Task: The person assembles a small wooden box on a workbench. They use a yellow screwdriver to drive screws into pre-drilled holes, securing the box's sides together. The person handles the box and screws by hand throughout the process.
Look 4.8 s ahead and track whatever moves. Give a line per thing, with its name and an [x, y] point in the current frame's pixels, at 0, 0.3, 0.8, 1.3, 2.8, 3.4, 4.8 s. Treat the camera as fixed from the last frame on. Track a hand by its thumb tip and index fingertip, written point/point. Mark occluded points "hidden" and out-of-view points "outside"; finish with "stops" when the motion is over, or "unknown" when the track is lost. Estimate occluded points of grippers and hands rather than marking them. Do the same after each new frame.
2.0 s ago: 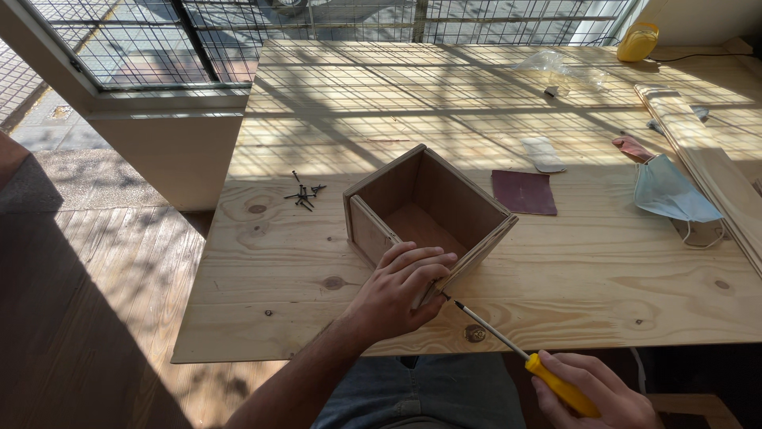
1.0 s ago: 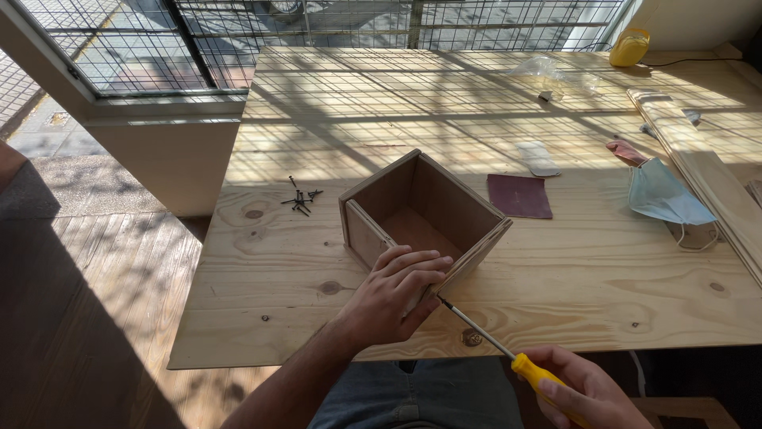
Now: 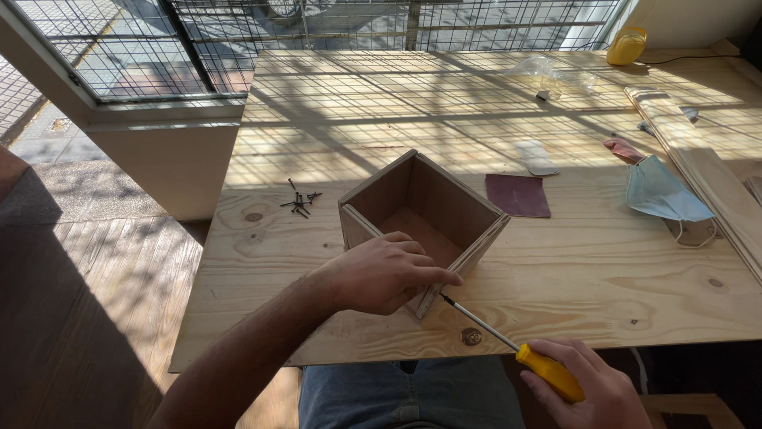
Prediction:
left hand: [422, 287]/[459, 281] [429, 296]/[459, 284] [429, 295]/[458, 284] [427, 301]/[459, 282] stops
right hand: [524, 377]/[532, 345] [519, 381]/[524, 348] [512, 366]/[528, 349] [522, 364]/[537, 358] [537, 384]/[511, 360] [513, 394]/[532, 363] [513, 396]/[517, 350]

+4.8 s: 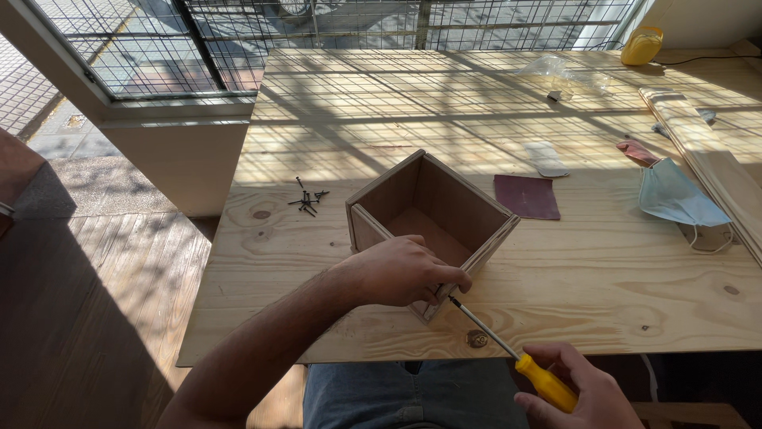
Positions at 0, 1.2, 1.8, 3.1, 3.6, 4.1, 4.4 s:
right hand: [517, 400]/[523, 354] [531, 368]/[534, 355] [532, 368]/[534, 354] [526, 390]/[529, 359] [526, 383]/[522, 351] [520, 384]/[529, 351] [524, 372]/[532, 370]

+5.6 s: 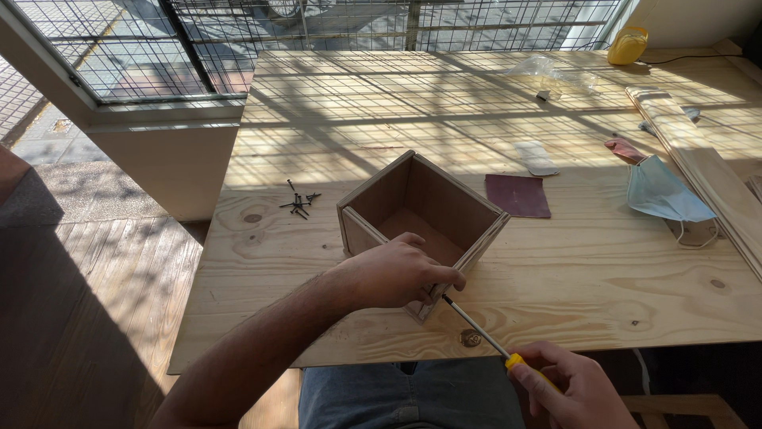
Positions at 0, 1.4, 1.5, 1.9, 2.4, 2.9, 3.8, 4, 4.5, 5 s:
right hand: [514, 367]/[503, 364] [526, 364]/[518, 363] [525, 364]/[513, 361] [518, 379]/[519, 345] [514, 374]/[520, 344] [526, 361]/[510, 356] [512, 362]/[521, 341] [516, 366]/[515, 349] [510, 363]/[508, 326] [510, 365]/[507, 328]

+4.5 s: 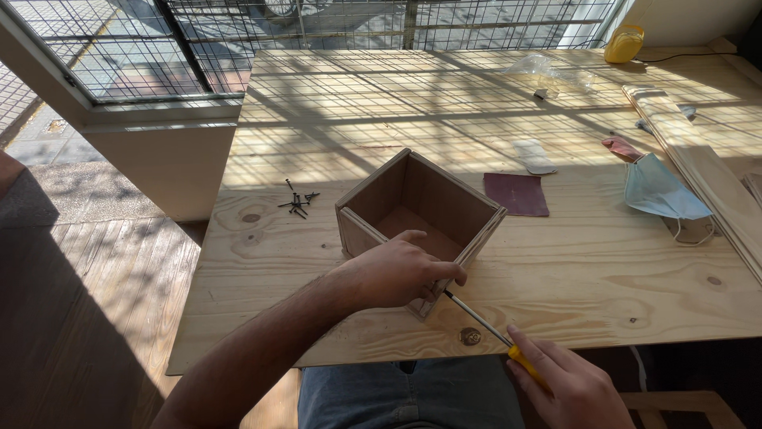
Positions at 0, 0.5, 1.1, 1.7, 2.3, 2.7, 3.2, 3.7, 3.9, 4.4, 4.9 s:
yellow-handled screwdriver: [512, 349] [511, 350] [513, 347] [517, 340] [518, 337] [518, 339] [519, 338] [523, 338] [521, 339] [518, 337] [519, 333]
left hand: [430, 300]/[459, 283] [433, 304]/[463, 284] [441, 304]/[471, 275] [443, 303]/[471, 274] [441, 295]/[417, 270] [441, 303]/[420, 275] [444, 298]/[420, 276] stops
right hand: [511, 363]/[509, 325] [511, 365]/[509, 327] [514, 364]/[510, 325] [527, 368]/[528, 316] [527, 366]/[527, 328] [528, 364]/[525, 329] [528, 358]/[529, 329] [528, 355]/[543, 340] [524, 359]/[534, 346] [523, 354]/[533, 343] [527, 329]/[509, 354]

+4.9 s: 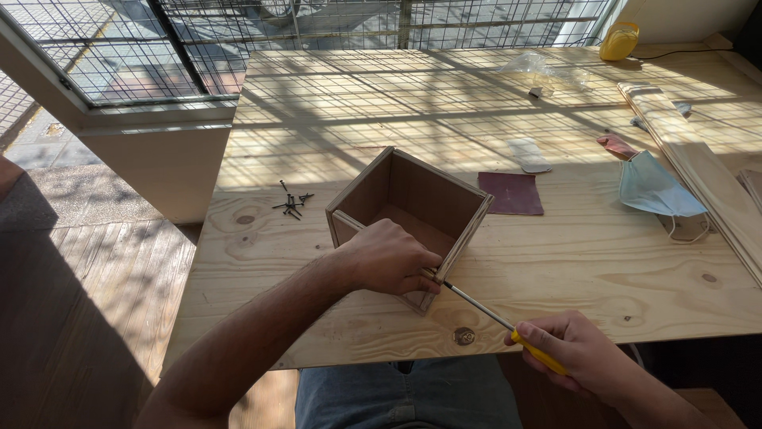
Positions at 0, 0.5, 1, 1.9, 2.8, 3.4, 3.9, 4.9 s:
yellow-handled screwdriver: [511, 329] [541, 298] [529, 258] [525, 260] [525, 260] [525, 260] [525, 260] [502, 332]
black screw: hidden hidden hidden [418, 345] [442, 298] [440, 295] [445, 286] [435, 288]
left hand: [439, 292]/[411, 271] [437, 293]/[424, 248] [285, 217]/[280, 218] [414, 352]/[414, 351] [422, 303]/[434, 248] [424, 273]/[460, 244] [435, 293]/[454, 235] [424, 289]/[444, 261]
right hand: [520, 325]/[503, 350] [553, 304]/[541, 309] [529, 267]/[539, 253] [423, 380]/[433, 361] [447, 306]/[446, 296] [447, 300]/[441, 298] [474, 272]/[457, 284] [519, 358]/[518, 329]

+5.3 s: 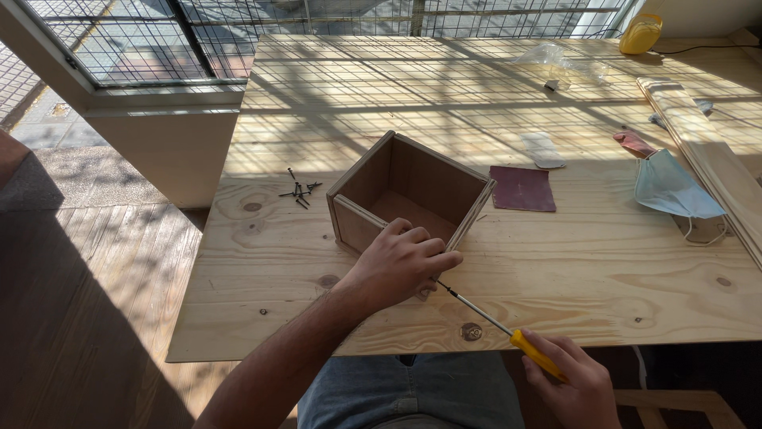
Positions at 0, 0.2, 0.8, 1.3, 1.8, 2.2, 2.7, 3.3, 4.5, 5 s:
yellow-handled screwdriver: [513, 336] [514, 336] [510, 333] [509, 330] [500, 334] [506, 331] [503, 332] [500, 337] stops
right hand: [525, 358]/[527, 331] [525, 358]/[527, 331] [518, 360]/[525, 339] [521, 362]/[525, 340] [512, 330]/[505, 354] [515, 353]/[517, 333] [514, 357]/[518, 332] [511, 344]/[502, 337] [498, 362]/[498, 326] [510, 355]/[491, 323]

